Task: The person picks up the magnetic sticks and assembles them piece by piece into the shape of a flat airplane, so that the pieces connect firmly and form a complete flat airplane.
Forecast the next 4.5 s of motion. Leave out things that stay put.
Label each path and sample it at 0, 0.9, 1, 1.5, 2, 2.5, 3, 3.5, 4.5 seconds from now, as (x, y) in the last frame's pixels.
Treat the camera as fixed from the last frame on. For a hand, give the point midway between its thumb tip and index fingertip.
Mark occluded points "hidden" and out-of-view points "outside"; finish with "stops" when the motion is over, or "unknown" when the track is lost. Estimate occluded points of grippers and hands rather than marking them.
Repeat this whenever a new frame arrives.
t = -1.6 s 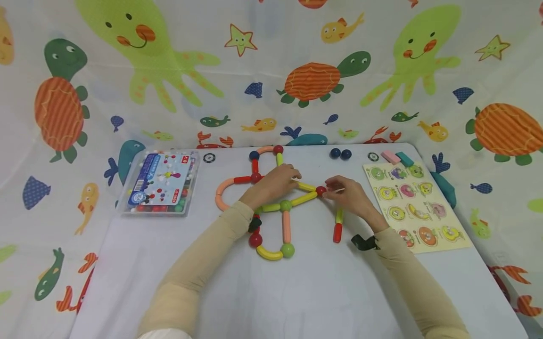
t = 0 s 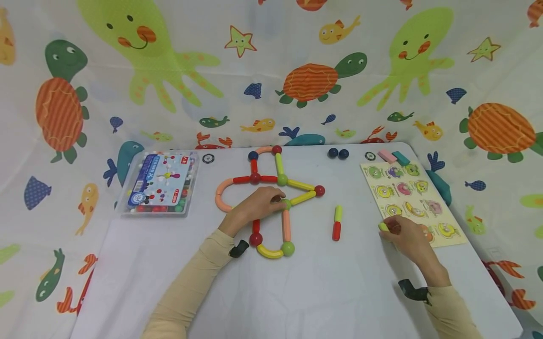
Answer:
short light green magnetic stick: (384, 228) (372, 202) (364, 195) (334, 184) (330, 186) stops
short light green magnetic stick: (338, 214) (338, 214) (338, 214) (338, 214) (338, 214) (338, 214) (338, 219) (365, 223) (393, 206)
short red magnetic stick: (337, 232) (337, 232) (337, 232) (337, 232) (337, 232) (337, 232) (337, 231) (348, 218) (378, 212)
right hand: (380, 231) (364, 203) (356, 194) (328, 186) (322, 189) (325, 186) (335, 222) (354, 225) (388, 207)

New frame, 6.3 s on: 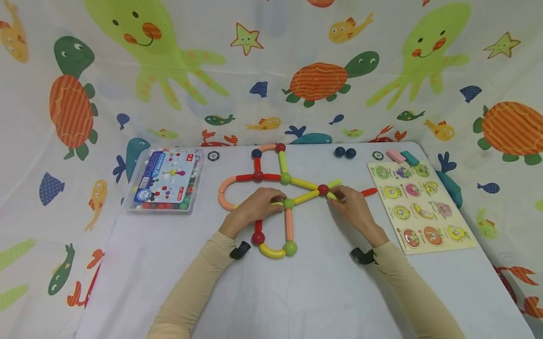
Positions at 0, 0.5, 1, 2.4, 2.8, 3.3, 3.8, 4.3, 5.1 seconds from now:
dark blue magnetic ball: (350, 153) (350, 153) (350, 153) (343, 176) stops
dark blue magnetic ball: (339, 152) (339, 152) (339, 152) (339, 152) (339, 152) (339, 152) (339, 152) (339, 154) (354, 185)
right hand: (325, 197) (325, 195) (353, 150) (340, 174) (339, 178) (347, 156) (339, 145) (334, 152) (350, 183)

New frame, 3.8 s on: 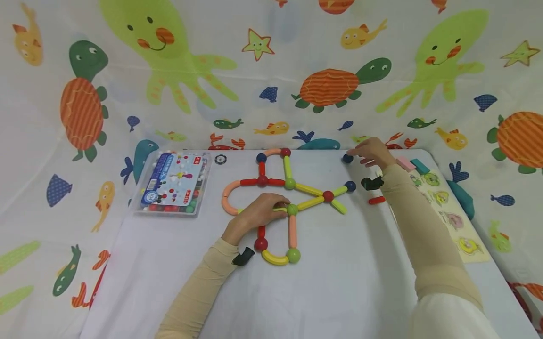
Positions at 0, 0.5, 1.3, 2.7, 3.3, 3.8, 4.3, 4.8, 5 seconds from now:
short red magnetic stick: (377, 201) (377, 201) (377, 201) (377, 201) (377, 201) (377, 200) (377, 200) (371, 195) (362, 191)
dark blue magnetic ball: (347, 158) (348, 160) (363, 192) (353, 213) stops
left hand: (284, 211) (284, 211) (284, 211) (341, 207) (339, 206) (335, 201) (304, 194) (303, 199) (307, 200)
right hand: (347, 151) (342, 158) (359, 190) (349, 213) (348, 213) (360, 204) (374, 201) (366, 198) (356, 195)

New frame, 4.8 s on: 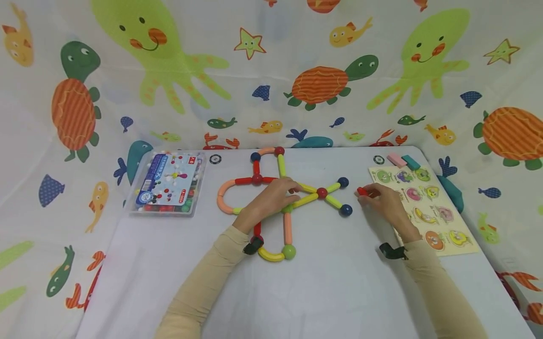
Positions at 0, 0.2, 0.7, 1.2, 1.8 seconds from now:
short red magnetic stick: (363, 191) (354, 187) (345, 193) stops
left hand: (297, 196) (301, 197) (319, 198) (331, 201) (332, 203)
right hand: (358, 194) (349, 191) (342, 193) stops

